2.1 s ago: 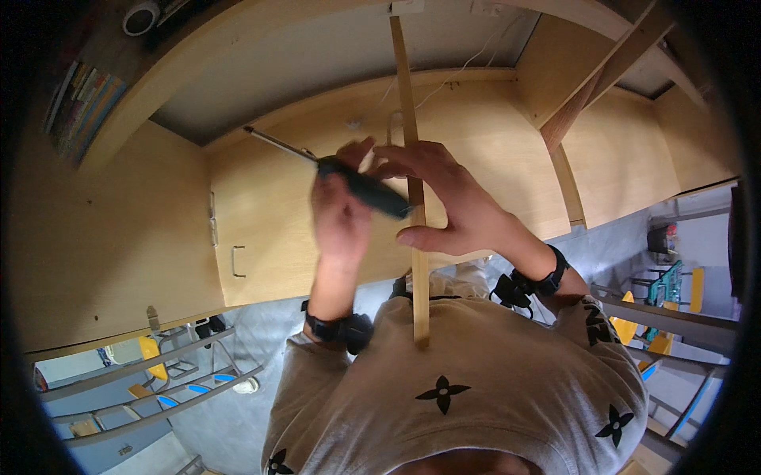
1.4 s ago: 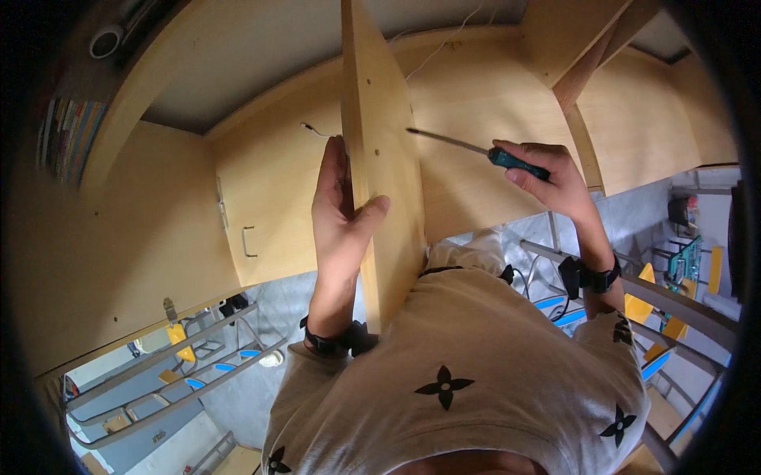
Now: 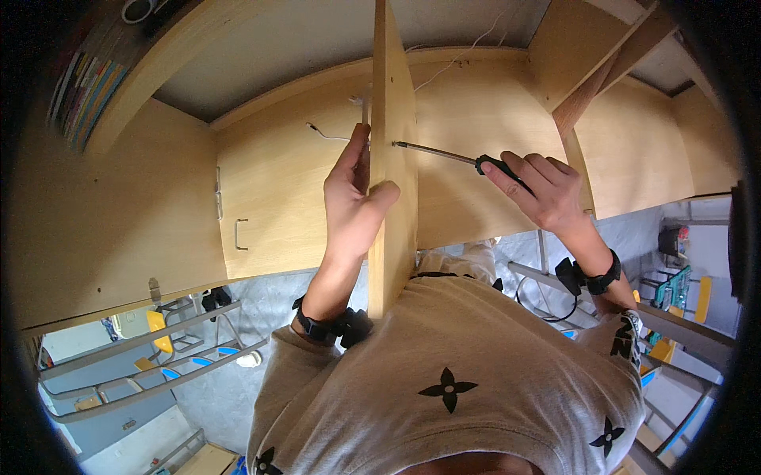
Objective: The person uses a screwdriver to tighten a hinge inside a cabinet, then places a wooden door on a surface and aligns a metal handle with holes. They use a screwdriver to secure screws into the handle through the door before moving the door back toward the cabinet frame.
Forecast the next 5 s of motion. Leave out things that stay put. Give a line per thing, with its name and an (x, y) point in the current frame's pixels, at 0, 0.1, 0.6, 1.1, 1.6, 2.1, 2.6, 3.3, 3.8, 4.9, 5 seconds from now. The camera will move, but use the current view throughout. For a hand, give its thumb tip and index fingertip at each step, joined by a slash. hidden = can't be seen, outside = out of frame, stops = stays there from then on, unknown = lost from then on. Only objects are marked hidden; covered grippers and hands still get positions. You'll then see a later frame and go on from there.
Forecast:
wooden cabinet door with metal handle: (394, 172) (390, 172) (381, 168) (379, 169) (377, 170) (386, 170) (391, 168) (391, 167) (379, 168) (387, 169) (391, 169)
green-handled screwdriver: (473, 162) (470, 162) (457, 176) (446, 188) (454, 161) (470, 149) (474, 150) (473, 151) (457, 152) (459, 148) (463, 148)
left hand: (391, 184)/(367, 129) (388, 183)/(364, 128) (380, 181)/(361, 129) (376, 180)/(360, 126) (366, 178)/(353, 126) (385, 179)/(374, 127) (392, 178)/(369, 127) (392, 179)/(374, 125) (374, 183)/(359, 128) (380, 188)/(363, 131) (384, 188)/(366, 131)
right hand: (519, 182)/(494, 160) (516, 183)/(489, 161) (496, 197)/(479, 178) (483, 216)/(467, 196) (501, 180)/(489, 152) (524, 151)/(526, 132) (528, 159)/(532, 133) (524, 158)/(522, 143) (502, 177)/(485, 146) (498, 157)/(472, 129) (500, 159)/(474, 139)

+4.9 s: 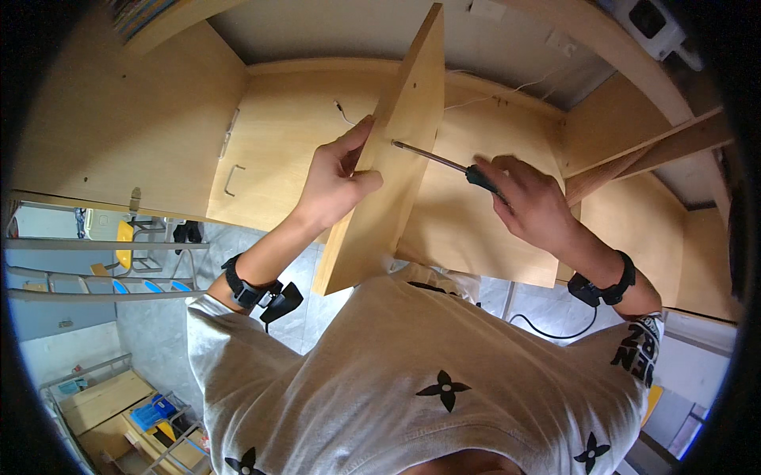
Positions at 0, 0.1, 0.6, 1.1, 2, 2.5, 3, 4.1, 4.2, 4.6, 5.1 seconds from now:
wooden cabinet door with metal handle: (390, 164) (394, 164) (399, 163) (405, 156) (403, 149) (404, 151) (400, 153) (395, 153) (395, 153) (402, 154) (410, 155)
green-handled screwdriver: (464, 170) (467, 171) (474, 171) (477, 183) (481, 164) (483, 171) (483, 169) (472, 169) (470, 173) (476, 170) (482, 182)
left hand: (376, 178)/(382, 121) (380, 179)/(385, 122) (387, 180)/(398, 124) (394, 171)/(412, 119) (393, 162)/(405, 109) (399, 165)/(409, 112) (398, 163)/(409, 114) (389, 161)/(404, 114) (390, 162)/(404, 114) (390, 163)/(404, 113) (394, 166)/(411, 115)
right hand: (497, 192)/(482, 157) (498, 195)/(481, 165) (506, 193)/(512, 173) (509, 195)/(498, 199) (521, 199)/(531, 179) (527, 200)/(538, 179) (526, 195)/(539, 172) (505, 198)/(512, 174) (498, 205)/(503, 176) (506, 202)/(495, 168) (502, 197)/(493, 176)

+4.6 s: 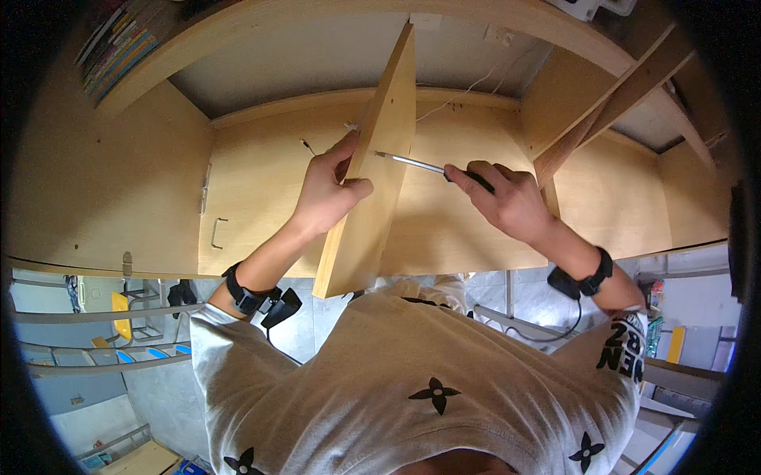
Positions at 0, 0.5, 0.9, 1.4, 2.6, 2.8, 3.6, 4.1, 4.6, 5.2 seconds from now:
wooden cabinet door with metal handle: (372, 172) (380, 171) (392, 172) (388, 169) (388, 162) (393, 167) (405, 156) (397, 157) (399, 147) (383, 154)
green-handled screwdriver: (442, 171) (450, 180) (488, 174) (475, 167) (453, 140) (455, 153) (460, 141) (463, 142) (456, 136) (452, 140)
left hand: (363, 182)/(366, 135) (368, 184)/(374, 135) (354, 178)/(372, 127) (412, 123)/(419, 97) (399, 86)/(405, 72) (397, 99)/(403, 78) (414, 96)/(419, 78) (408, 93)/(414, 71) (409, 85)/(414, 69) (400, 87)/(401, 71)
right hand: (477, 193)/(458, 164) (472, 189)/(459, 172) (498, 193)/(492, 170) (487, 189)/(486, 167) (454, 162)/(455, 157) (453, 164)/(448, 162) (454, 160)/(463, 154) (463, 169)/(469, 160) (457, 153)/(463, 144) (449, 161)/(461, 147)

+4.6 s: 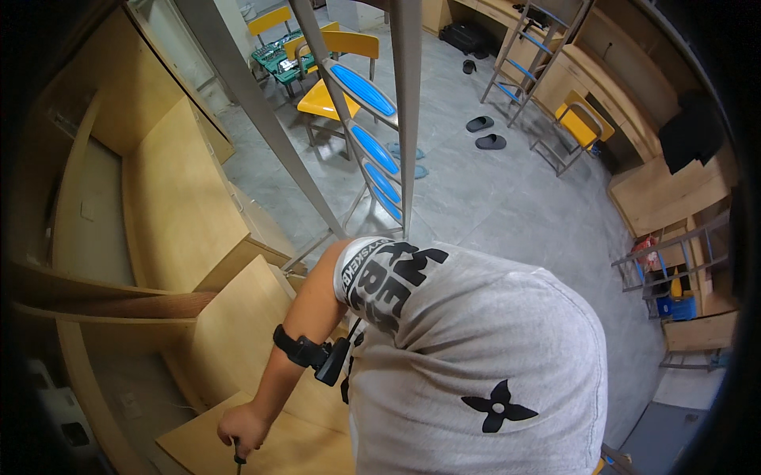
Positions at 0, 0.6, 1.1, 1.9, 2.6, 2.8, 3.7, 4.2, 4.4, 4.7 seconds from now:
wooden cabinet door with metal handle: (279, 457) (294, 465) (292, 474) outside outside outside (292, 474) (304, 413) (325, 411) (337, 415)
green-handled screwdriver: (240, 457) (244, 461) (247, 469) (242, 464) outside outside (281, 361) (275, 290) (259, 285) (259, 325)
left hand: outside outside outside outside outside outside outside (340, 395)/(338, 409) (379, 378)/(370, 392) (394, 381)/(381, 385)
right hand: (250, 453)/(239, 443) (259, 453)/(243, 449) (261, 461)/(250, 460) (259, 419)/(244, 448) (259, 448)/(247, 459) (246, 449)/(246, 452) (291, 337)/(284, 343) (275, 287)/(271, 291) (271, 281)/(265, 280) (270, 308)/(260, 307)

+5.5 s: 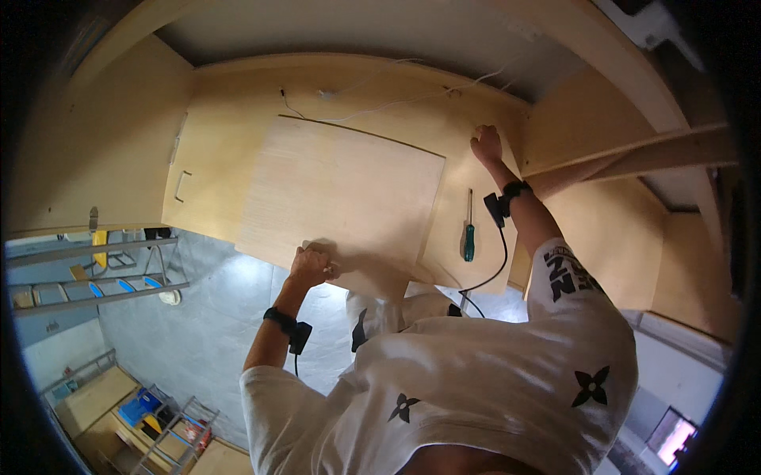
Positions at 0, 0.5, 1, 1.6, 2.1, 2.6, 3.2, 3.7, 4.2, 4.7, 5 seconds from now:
bunch of small screws: (453, 91) hidden hidden (436, 98) (448, 106) (459, 114) hidden hidden (456, 152) (449, 145) (442, 150)
right hand: (476, 138)/(480, 127) (454, 100)/(452, 87) (448, 95)/(447, 86) (446, 105)/(442, 99) (445, 102)/(439, 90) (474, 118)/(471, 106) (445, 99)/(446, 99) (446, 111)/(447, 109) (461, 145)/(456, 141) (462, 135)/(451, 126) (450, 152)/(439, 147)

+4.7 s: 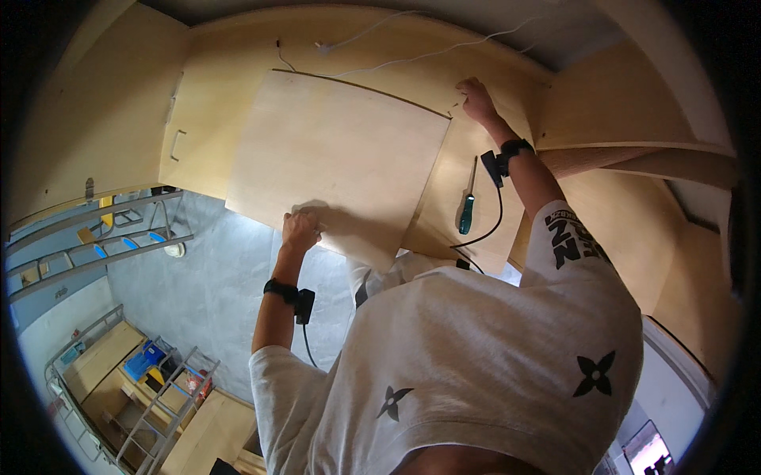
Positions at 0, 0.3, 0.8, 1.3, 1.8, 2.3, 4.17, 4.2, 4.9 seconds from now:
wooden cabinet door with metal handle: (335, 164) (333, 164) (336, 165) (334, 164) (337, 165) (339, 167) (344, 340) (343, 336) (379, 261)
bunch of small screws: (454, 106) (446, 110) (452, 115) (477, 113) (455, 113) (450, 98) hidden hidden hidden
left hand: (319, 232)/(317, 226) (317, 234)/(318, 229) (316, 232)/(316, 227) (317, 231)/(315, 228) (319, 234)/(315, 226) (322, 235)/(322, 227) (297, 337)/(293, 343) (304, 332)/(298, 340) (359, 264)/(349, 267)
right hand: (470, 97)/(458, 86) (454, 114)/(441, 108) (452, 118)/(452, 115) (483, 102)/(482, 109) (453, 108)/(461, 112) (446, 95)/(452, 100) (433, 289)/(426, 296) (430, 288)/(424, 294) (434, 264)/(426, 274)

